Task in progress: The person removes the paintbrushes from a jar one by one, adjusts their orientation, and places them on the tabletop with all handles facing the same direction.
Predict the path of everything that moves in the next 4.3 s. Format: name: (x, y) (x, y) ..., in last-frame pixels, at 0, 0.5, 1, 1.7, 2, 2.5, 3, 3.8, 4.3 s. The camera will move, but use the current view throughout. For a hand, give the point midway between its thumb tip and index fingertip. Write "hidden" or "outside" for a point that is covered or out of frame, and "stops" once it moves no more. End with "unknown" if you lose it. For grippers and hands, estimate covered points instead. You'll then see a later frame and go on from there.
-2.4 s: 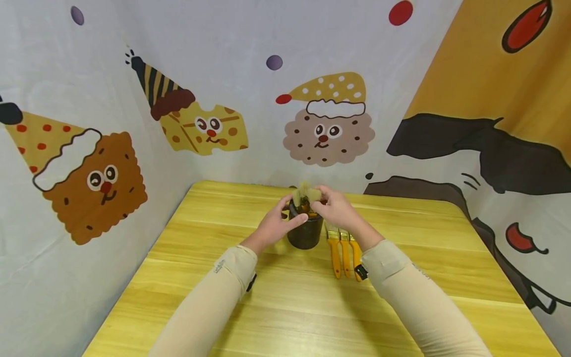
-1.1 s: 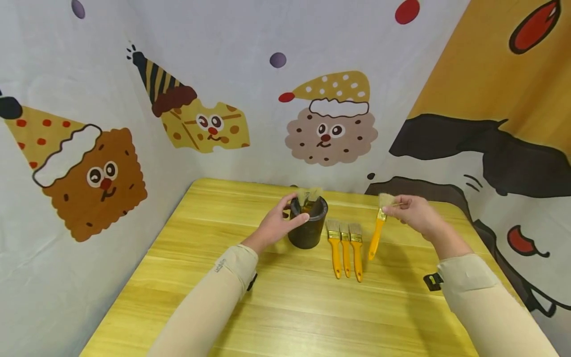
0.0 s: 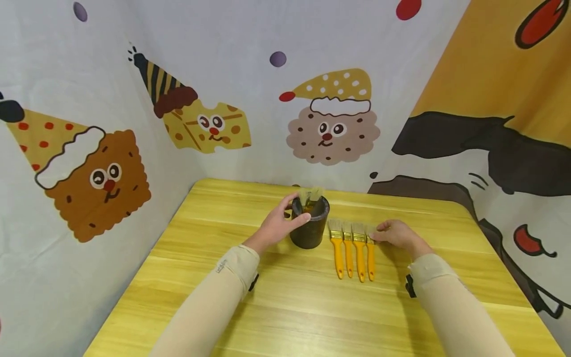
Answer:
right hand: (377, 233) (377, 233) (376, 233) (377, 233) (377, 233) (377, 231) (376, 231) (383, 215) (345, 198)

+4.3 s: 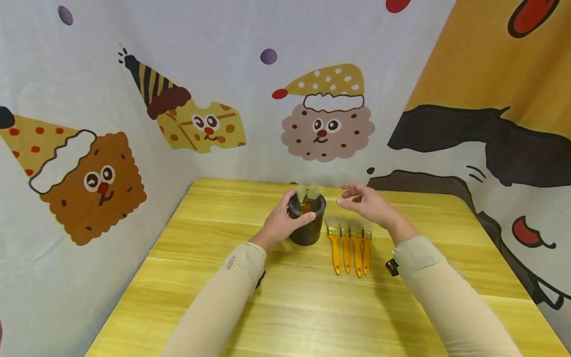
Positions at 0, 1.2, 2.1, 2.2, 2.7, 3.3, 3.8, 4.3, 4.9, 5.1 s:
yellow-handled paintbrush: (312, 196) (312, 199) (334, 182) (342, 182) (383, 238) (384, 252) (379, 252) stops
right hand: (341, 195) (313, 202) (343, 168) (351, 169) (382, 222) (384, 238) stops

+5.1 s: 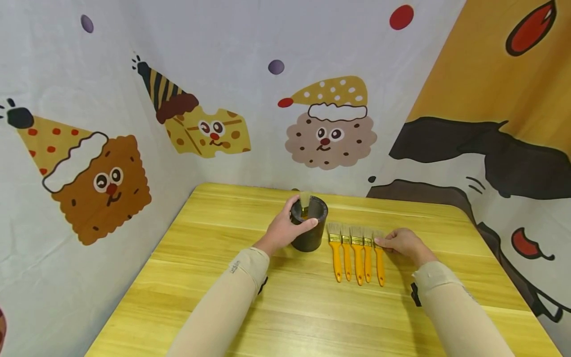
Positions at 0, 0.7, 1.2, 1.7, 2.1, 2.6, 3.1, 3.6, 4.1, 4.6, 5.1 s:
right hand: (383, 246) (383, 246) (384, 245) (384, 245) (384, 246) (384, 246) (388, 234) (361, 210) (328, 203) (316, 202) (311, 200)

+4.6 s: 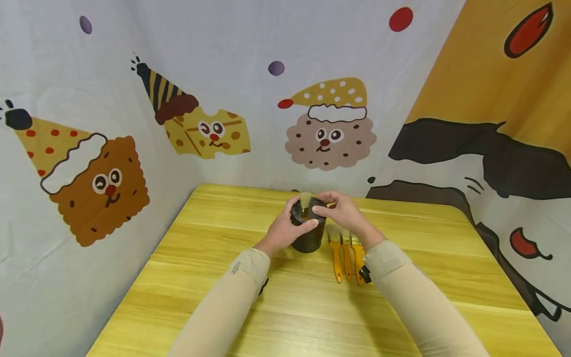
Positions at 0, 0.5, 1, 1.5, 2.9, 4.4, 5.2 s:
yellow-handled paintbrush: (305, 204) (305, 204) (305, 204) (302, 204) (311, 202) (392, 244) (392, 259)
right hand: (316, 203) (311, 201) (309, 203) (307, 207) (313, 199) (400, 237) (397, 252)

